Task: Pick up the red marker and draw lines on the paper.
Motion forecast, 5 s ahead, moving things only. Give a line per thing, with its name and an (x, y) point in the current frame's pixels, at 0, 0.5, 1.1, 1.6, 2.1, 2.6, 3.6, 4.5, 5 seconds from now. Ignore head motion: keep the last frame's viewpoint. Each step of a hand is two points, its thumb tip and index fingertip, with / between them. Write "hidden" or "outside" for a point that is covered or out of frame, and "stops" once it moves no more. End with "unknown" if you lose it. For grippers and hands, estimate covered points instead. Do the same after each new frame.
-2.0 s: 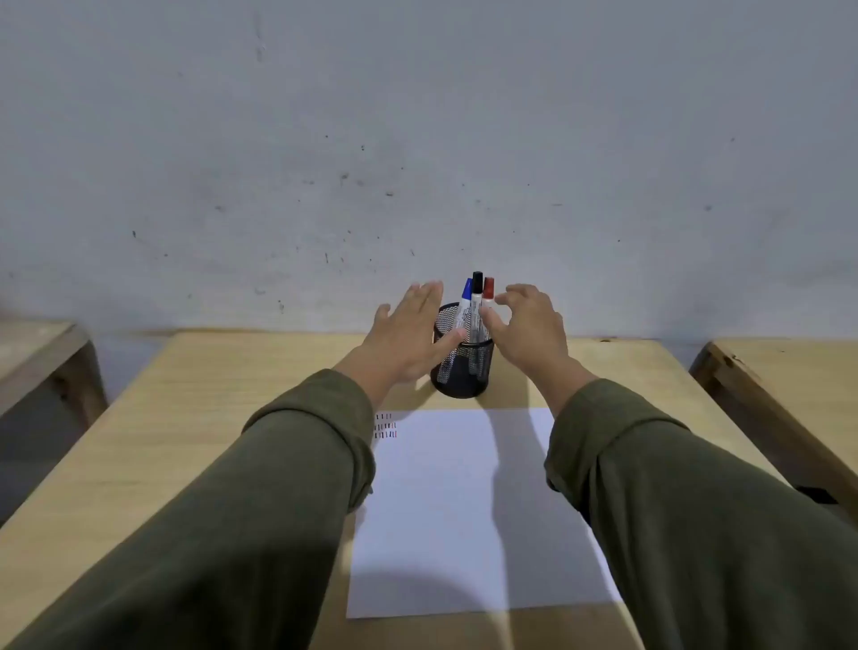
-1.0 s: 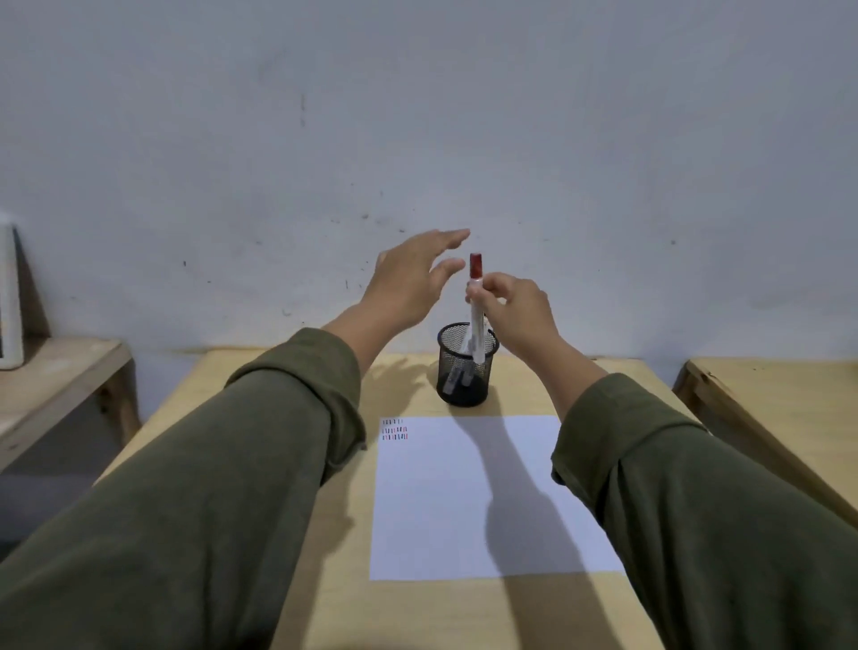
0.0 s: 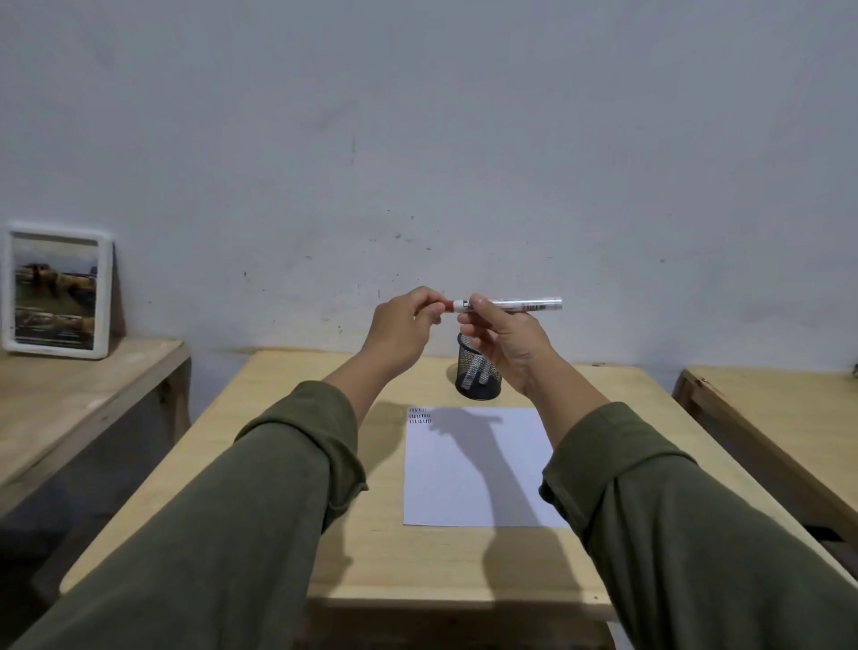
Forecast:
red marker: (501, 306) (496, 317) (496, 355) (484, 375) (462, 395) (450, 399) (462, 396) (484, 362) (483, 355)
red marker cap: (445, 307) (439, 327) (376, 382) (376, 394) (376, 405) (376, 405) (376, 405) (413, 366) (426, 364)
left hand: (436, 301)/(447, 305) (429, 315)/(441, 340) (377, 384)/(383, 382) (391, 407)/(377, 404) (416, 467)/(414, 444) (414, 468)/(414, 446) (377, 408)/(377, 384) (406, 370)/(410, 362) (426, 365)/(430, 357)
right hand: (468, 298)/(461, 307) (465, 313)/(461, 319) (469, 350)/(462, 356) (460, 373)/(455, 378) (435, 402)/(435, 406) (426, 408)/(422, 420) (435, 402)/(429, 409) (454, 360)/(450, 364) (450, 359)/(445, 362)

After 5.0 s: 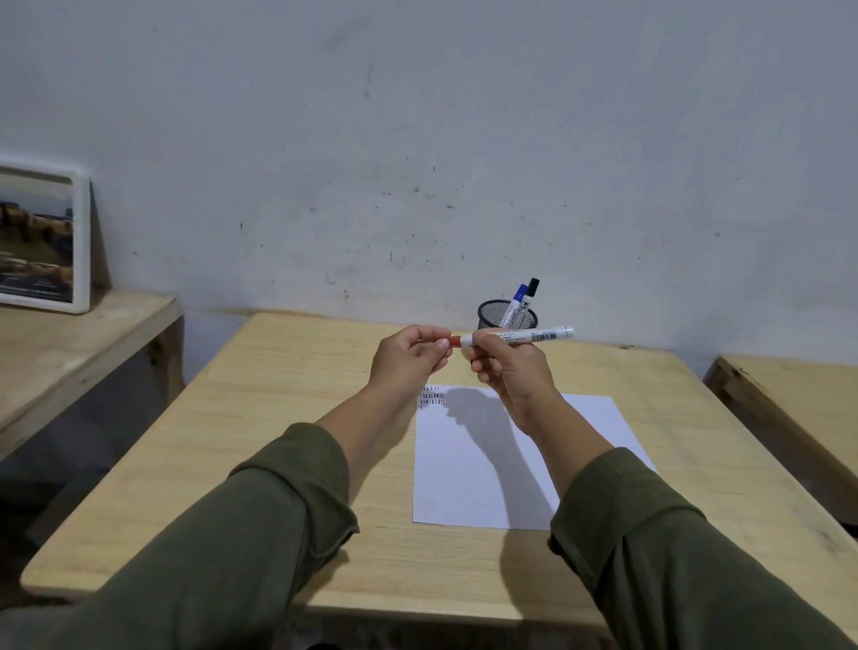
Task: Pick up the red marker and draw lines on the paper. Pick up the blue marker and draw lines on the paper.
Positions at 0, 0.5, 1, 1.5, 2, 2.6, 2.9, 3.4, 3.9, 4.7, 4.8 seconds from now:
red marker: (515, 336) (514, 334) (472, 311) (531, 273) (523, 291) (517, 319) (499, 328) stops
red marker cap: (446, 343) (456, 339) (421, 301) (520, 226) (533, 253) (522, 288) (491, 292) stops
blue marker: (509, 314) (509, 314) (509, 314) (509, 314) (509, 314) (509, 314) (509, 314) (509, 314) (510, 314) (529, 239) (530, 236)
blue marker cap: (520, 292) (520, 292) (520, 292) (520, 292) (520, 292) (520, 292) (520, 292) (520, 292) (526, 291) (544, 210) (545, 206)
left hand: (445, 343)/(450, 335) (453, 337)/(455, 333) (417, 303)/(425, 294) (487, 242)/(488, 221) (510, 316)/(484, 291) (504, 317)/(484, 296) (503, 316)/(488, 295) (504, 317)/(492, 296) (504, 317)/(497, 309) (508, 269)/(497, 254) (513, 269)/(506, 263)
right hand: (473, 338)/(468, 341) (471, 332)/(468, 340) (498, 305)/(488, 310) (521, 279)/(524, 274) (517, 291)/(526, 292) (512, 315)/(524, 318) (520, 311)/(537, 309) (509, 293)/(520, 267) (510, 298)/(522, 289) (518, 216)/(534, 219) (518, 210)/(535, 214)

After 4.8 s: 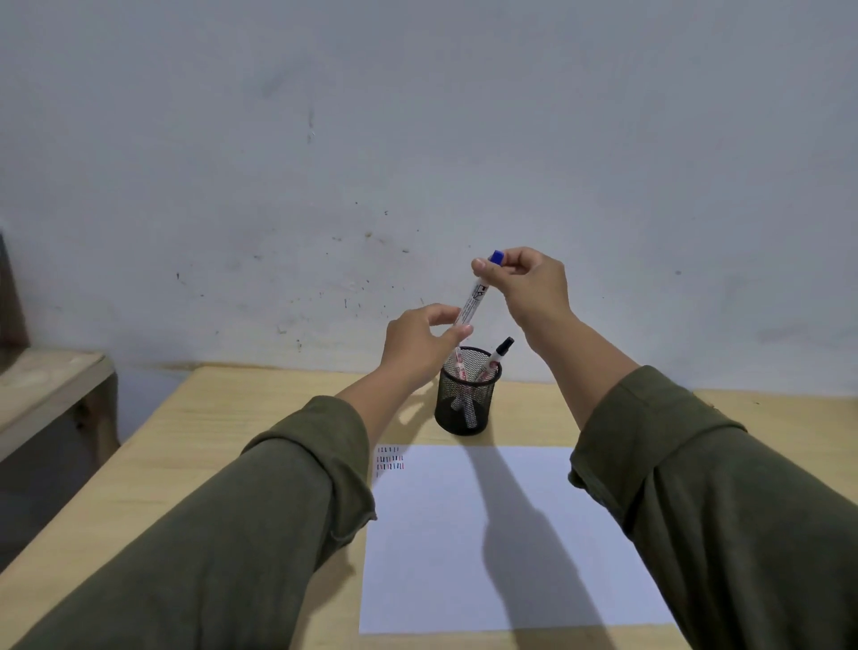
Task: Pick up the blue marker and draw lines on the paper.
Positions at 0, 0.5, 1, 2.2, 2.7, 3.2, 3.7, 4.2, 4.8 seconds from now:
blue marker: (472, 304) (431, 433) outside (431, 486) (428, 480) (421, 479) (410, 474) (410, 473) (416, 479)
blue marker cap: (496, 259) (465, 301) (370, 381) (322, 432) (338, 463) stops
left hand: (469, 322)/(462, 313) (444, 374)/(442, 369) (371, 367)/(382, 354) (336, 430)/(338, 433) (344, 470)/(336, 471) (386, 536)/(380, 497) (385, 539)/(380, 498) (386, 541)/(381, 497) (334, 467)/(336, 430)
right hand: (469, 261)/(488, 265) (437, 345)/(437, 341) (386, 407)/(382, 418) (445, 391)/(438, 404) (441, 418)/(428, 428) (415, 441)/(418, 445) (403, 452)/(402, 468) (404, 451)/(403, 466) (416, 442)/(413, 454)

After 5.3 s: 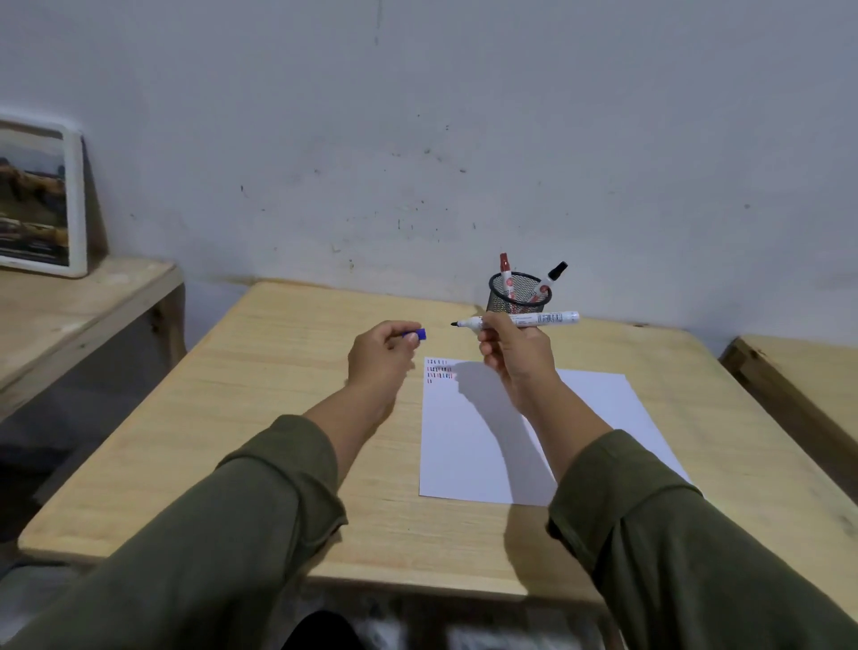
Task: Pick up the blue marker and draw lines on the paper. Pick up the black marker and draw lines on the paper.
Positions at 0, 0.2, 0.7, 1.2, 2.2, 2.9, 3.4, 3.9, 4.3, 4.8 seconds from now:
blue marker: (516, 320) (526, 307) (532, 295) (530, 306) (545, 249) (512, 277) (505, 293) stops
blue marker cap: (420, 334) (441, 317) (457, 309) (467, 313) (543, 201) (512, 241) (499, 260) stops
black marker: (539, 292) (539, 292) (539, 292) (539, 292) (539, 292) (539, 292) (539, 292) (539, 292) (526, 288) (555, 234)
black marker cap: (558, 271) (558, 271) (558, 271) (558, 271) (558, 271) (558, 271) (558, 271) (558, 271) (540, 263) (574, 202)
left hand: (413, 339)/(426, 330) (432, 321)/(443, 312) (450, 309)/(456, 302) (458, 310)/(469, 306) (504, 222)/(506, 208) (495, 287)/(490, 276) (495, 287)/(494, 276) (493, 285)/(491, 275) (493, 285)/(492, 276) (486, 260)/(480, 255)
right hand: (481, 318)/(479, 322) (489, 305)/(489, 313) (491, 297)/(491, 307) (487, 302)/(488, 313) (536, 264)/(534, 256) (502, 288)/(513, 287) (506, 284)/(507, 284) (541, 279)/(563, 272) (527, 276)/(533, 280) (555, 225)/(558, 227)

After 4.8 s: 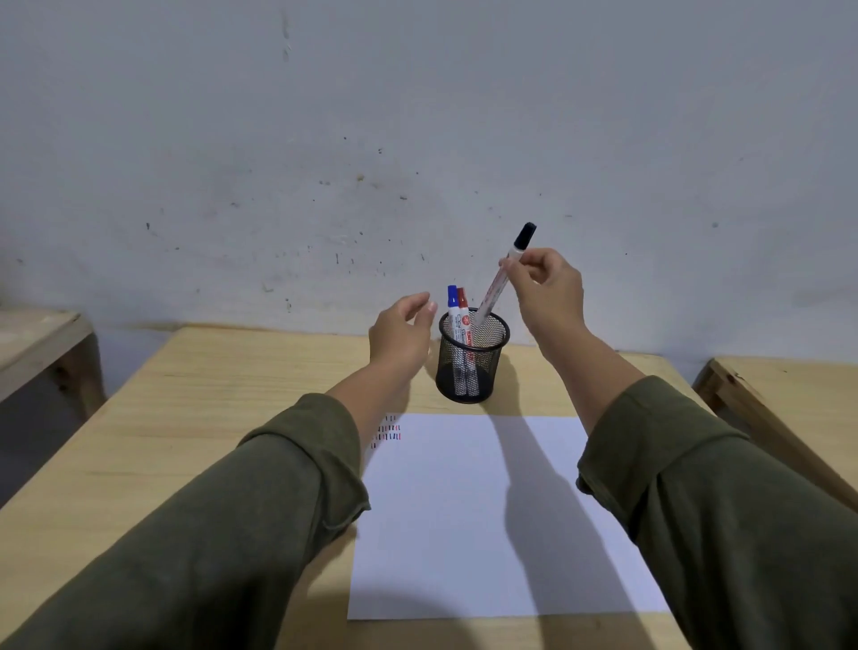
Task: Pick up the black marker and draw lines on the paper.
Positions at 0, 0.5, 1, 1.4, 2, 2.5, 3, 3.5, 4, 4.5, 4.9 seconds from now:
black marker: (501, 279) (441, 375) (392, 357) (451, 387) (437, 413) (459, 425) (446, 442) (430, 445) (416, 442) (412, 443) (420, 442)
black marker cap: (524, 236) (433, 273) (329, 313) (378, 342) (366, 385) (310, 415) (330, 441) stops
left hand: (432, 302)/(427, 293) (430, 274)/(447, 249) (333, 298)/(335, 288) (368, 325)/(386, 327) (359, 354)/(381, 388) (309, 400)/(313, 413) (337, 445)/(331, 439) (382, 523)/(375, 480) (386, 528)/(382, 481) stops
right hand: (507, 260)/(510, 262) (440, 309)/(434, 310) (432, 323)/(431, 320) (423, 317)/(409, 341) (406, 369)/(403, 372) (432, 380)/(425, 380) (422, 410)/(421, 408) (407, 420)/(406, 418) (400, 423)/(394, 432) (400, 424)/(392, 435) (405, 421)/(399, 433)

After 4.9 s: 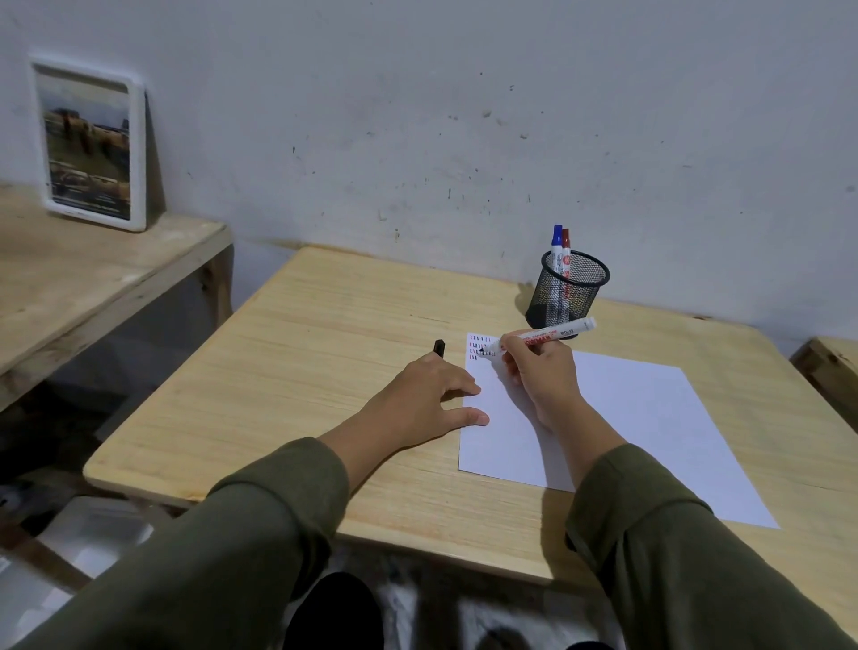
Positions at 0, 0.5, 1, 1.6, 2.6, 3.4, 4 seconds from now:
black marker: (539, 336) (556, 331) (580, 294) (592, 284) (584, 264) (594, 241) (575, 273)
black marker cap: (438, 347) (440, 345) (494, 290) (516, 289) (565, 195) (609, 198) (581, 231)
left hand: (486, 419)/(481, 385) (444, 348)/(453, 331) (488, 297)/(497, 284) (512, 291)/(523, 280) (560, 195)/(589, 178) (588, 267)/(547, 235) (582, 274)/(550, 242)
right hand: (507, 337)/(499, 347) (519, 324)/(515, 333) (537, 288)/(532, 288) (542, 281)/(535, 287) (584, 276)/(585, 268) (580, 237)/(587, 246) (568, 268)/(576, 272)

